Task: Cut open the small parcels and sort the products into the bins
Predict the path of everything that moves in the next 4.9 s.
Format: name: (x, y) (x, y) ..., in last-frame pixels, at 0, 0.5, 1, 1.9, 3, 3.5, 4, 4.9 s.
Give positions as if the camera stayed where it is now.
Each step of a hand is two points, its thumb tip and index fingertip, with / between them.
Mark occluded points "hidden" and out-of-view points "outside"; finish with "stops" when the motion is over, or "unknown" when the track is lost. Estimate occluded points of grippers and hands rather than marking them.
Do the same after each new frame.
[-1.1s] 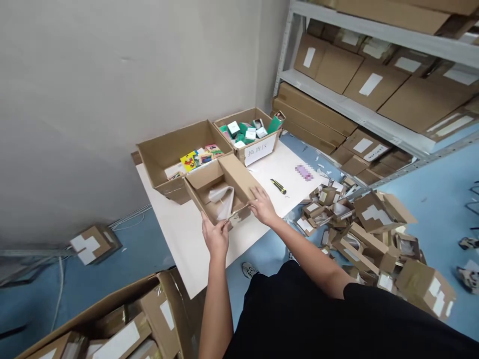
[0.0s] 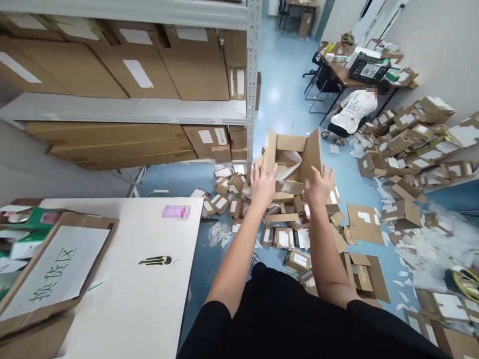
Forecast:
left hand: (272, 181)/(275, 167) (215, 204)/(206, 187) outside unknown
right hand: (307, 180)/(308, 170) (235, 188)/(230, 174) outside unknown

